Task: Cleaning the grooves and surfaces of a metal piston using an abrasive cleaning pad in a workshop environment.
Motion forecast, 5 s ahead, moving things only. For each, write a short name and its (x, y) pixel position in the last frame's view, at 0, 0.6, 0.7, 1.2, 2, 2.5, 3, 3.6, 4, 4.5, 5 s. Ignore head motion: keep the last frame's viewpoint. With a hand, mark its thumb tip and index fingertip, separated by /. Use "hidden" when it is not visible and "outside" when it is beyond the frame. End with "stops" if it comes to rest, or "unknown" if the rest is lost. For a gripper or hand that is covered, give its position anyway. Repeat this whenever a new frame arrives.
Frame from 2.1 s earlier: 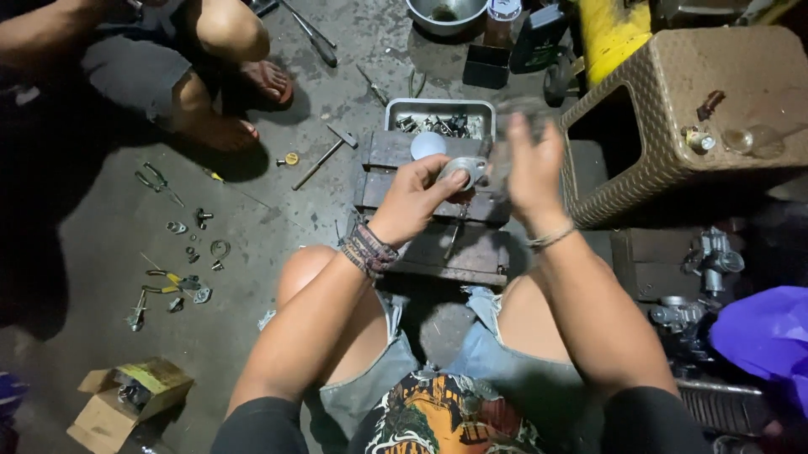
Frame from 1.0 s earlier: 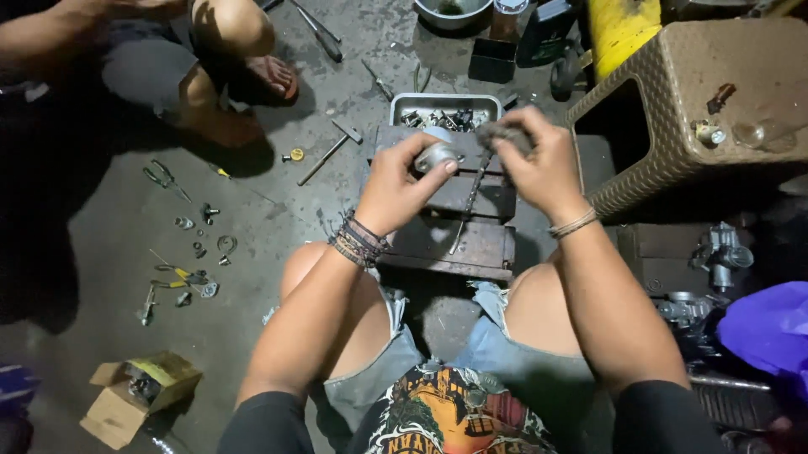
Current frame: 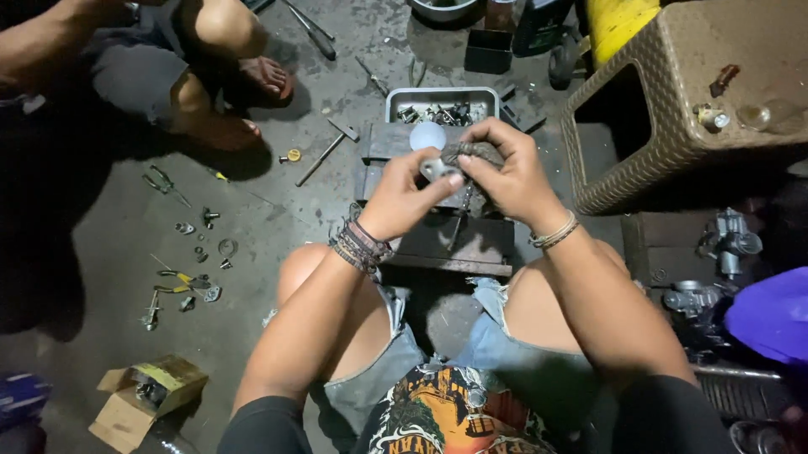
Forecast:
small silver flanged metal part: (439, 170) (411, 138) (422, 151) (423, 147) (446, 160) (432, 157) (433, 152) (430, 144) (436, 154) (418, 154) (432, 148)
dirty grey cleaning rag: (475, 156) (480, 155) (471, 155) (490, 145) (481, 135) (461, 156) (459, 149) (467, 135) (470, 125) (428, 161) (471, 117)
left hand: (458, 182)/(449, 173) (422, 144)/(414, 122) (447, 163)/(438, 141) (436, 153)/(434, 135) (456, 176)/(458, 144) (441, 162)/(444, 128) (437, 159)/(441, 125) (432, 150)/(438, 119) (459, 162)/(448, 133) (438, 155)/(434, 134) (445, 157)/(436, 129)
right hand: (462, 159)/(462, 146) (474, 148)/(474, 136) (460, 152)/(461, 141) (482, 143)/(482, 131) (471, 139)/(474, 128) (446, 155)/(448, 139) (450, 151)/(449, 136) (456, 132)/(455, 124) (454, 136)/(468, 114) (417, 176)/(418, 154) (467, 125)/(467, 111)

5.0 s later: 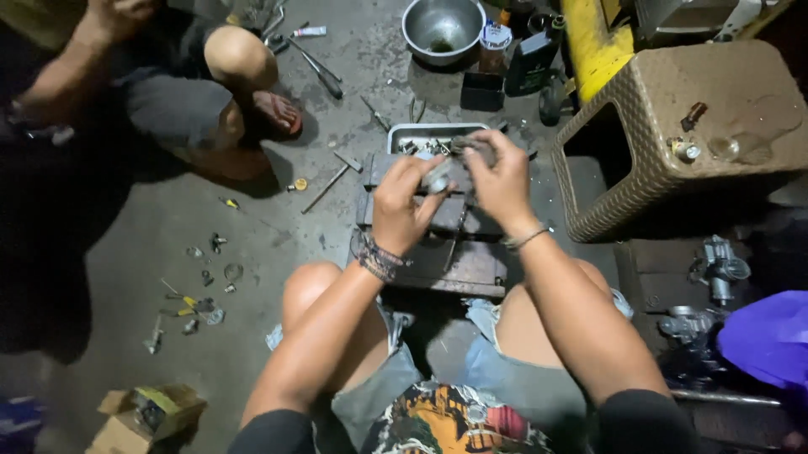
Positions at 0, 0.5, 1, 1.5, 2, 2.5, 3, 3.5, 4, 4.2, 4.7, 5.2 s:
small silver flanged metal part: (438, 175) (448, 181) (421, 177) (431, 184) (438, 183) (430, 186) (440, 181) (446, 189) (437, 206) (441, 189) (444, 203) (437, 206)
dirty grey cleaning rag: (472, 149) (466, 158) (434, 171) (474, 155) (463, 165) (442, 175) (466, 171) (468, 179) (467, 182) (466, 212) (478, 207) (498, 207)
left hand: (450, 183)/(442, 158) (461, 190)/(446, 144) (436, 182)/(436, 162) (448, 181)/(442, 157) (451, 185)/(446, 163) (436, 191)/(436, 159) (462, 192)/(446, 143) (456, 191)/(451, 174) (446, 229)/(456, 160) (454, 197)/(453, 164) (457, 218)/(436, 216) (454, 221)/(427, 225)
right hand: (470, 155)/(469, 143) (461, 161)/(457, 152) (431, 183)/(426, 172) (470, 153)/(461, 148) (443, 181)/(458, 153) (433, 197)/(434, 180) (464, 170)/(459, 158) (460, 177)/(454, 172) (471, 177)/(461, 175) (470, 218)/(458, 206) (482, 204)/(467, 198) (503, 203)/(489, 204)

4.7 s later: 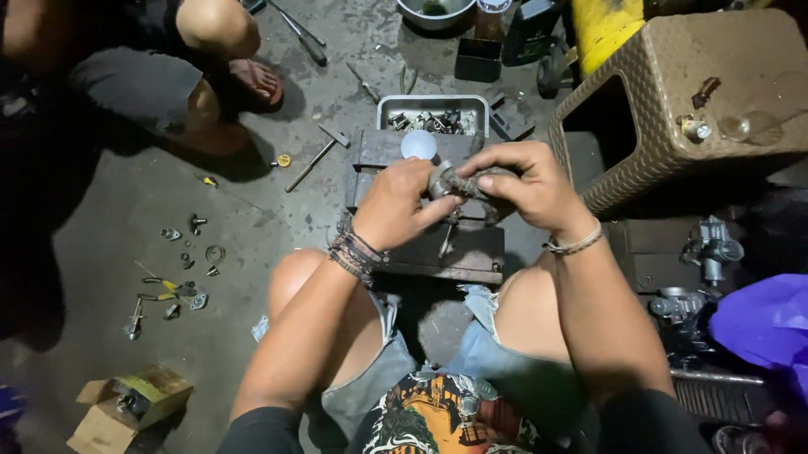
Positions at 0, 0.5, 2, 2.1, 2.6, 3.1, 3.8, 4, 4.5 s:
small silver flanged metal part: (441, 180) (434, 184) (402, 150) (384, 138) (402, 133) (370, 130) (466, 189) (525, 159) (577, 134)
dirty grey cleaning rag: (477, 185) (499, 186) (471, 173) (469, 169) (447, 191) (427, 181) stops
left hand: (455, 197)/(432, 195) (451, 202)/(422, 205) (421, 170)/(415, 174) (405, 146)/(400, 161) (410, 132)/(412, 120) (358, 125)/(373, 104) (465, 183)/(462, 178) (529, 154)/(526, 155) (574, 145)/(579, 125)
right hand: (483, 182)/(466, 176) (505, 182)/(490, 182) (478, 173)/(469, 170) (476, 173)/(466, 163) (448, 200)/(446, 178) (545, 168)/(542, 146) (569, 194)/(566, 176) (578, 186)/(571, 172) (678, 148)/(666, 145)

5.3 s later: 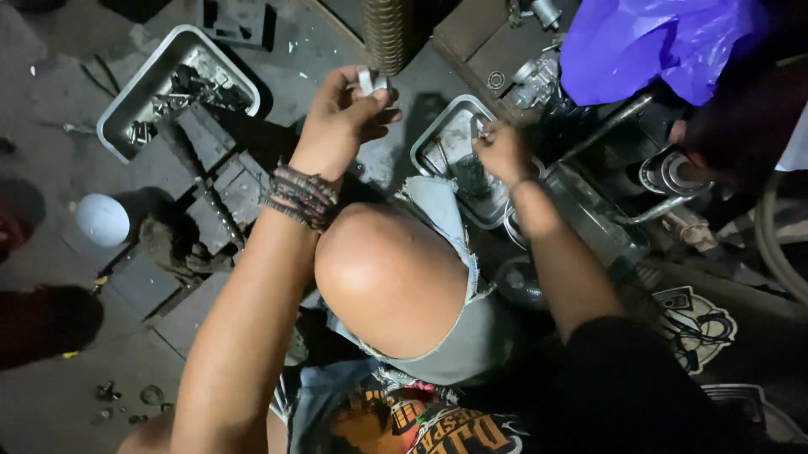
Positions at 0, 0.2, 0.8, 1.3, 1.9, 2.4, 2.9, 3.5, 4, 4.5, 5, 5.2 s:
small silver flanged metal part: (372, 83) (360, 78) (344, 89) (163, 240) (160, 255) (196, 232) stops
small thin abrasive strip: (481, 129) (482, 118) (485, 124) (373, 60) (155, 240) (192, 220) (189, 222) (180, 219) (184, 225) (168, 227) stops
left hand: (377, 96)/(371, 72) (368, 90)/(364, 74) (355, 92)/(346, 88) (200, 258)/(138, 200) (190, 277)/(137, 242) (214, 258)/(177, 218) (216, 261)/(180, 227) (215, 259)/(181, 222) (214, 255)/(178, 223) stops
right hand: (477, 141)/(484, 132) (479, 132)/(494, 132) (477, 126)/(478, 126) (386, 99)/(386, 62) (166, 240)/(148, 233) (172, 227)/(181, 221) (170, 222)/(172, 218) (169, 213)/(162, 215) (161, 224)/(172, 222) (167, 216)/(164, 214) (174, 214)/(172, 218) (177, 221)/(178, 223)

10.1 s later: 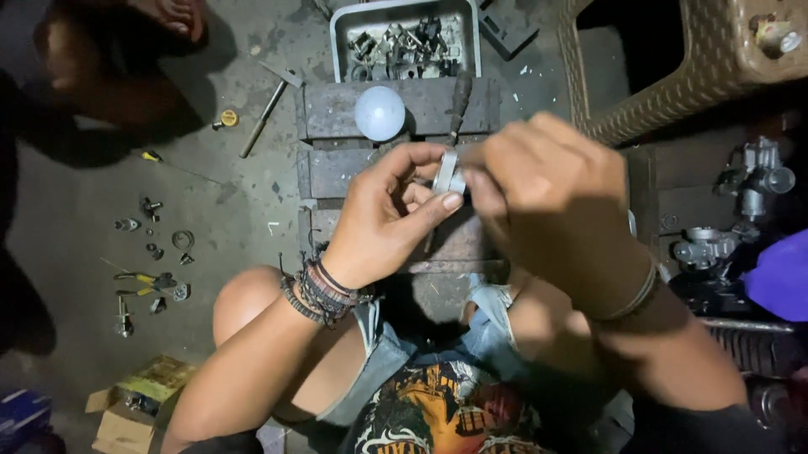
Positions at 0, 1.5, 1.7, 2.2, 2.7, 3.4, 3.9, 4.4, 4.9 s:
small silver flanged metal part: (448, 174) (457, 187) (445, 180) (448, 184) (443, 176) (448, 170) (439, 159) (426, 160) (437, 152)
small thin abrasive strip: hidden (510, 190) (489, 163) (503, 182) (474, 170) (473, 149) (463, 143) (486, 123) (466, 152)
left hand: (450, 205)/(446, 157) (442, 208)/(467, 173) (425, 197)/(463, 150) (437, 208)/(459, 159) (439, 202)/(458, 156) (435, 187)/(459, 155) (425, 169)/(450, 136) (394, 174)/(431, 115) (419, 177)/(427, 127)
right hand: (481, 151)/(484, 167) (477, 177)/(476, 174) (498, 172)/(487, 154) (473, 179)/(457, 166) (488, 161)/(469, 156) (484, 153)/(464, 138) (482, 138)/(461, 129) (499, 136)/(497, 111) (469, 157)/(455, 145)

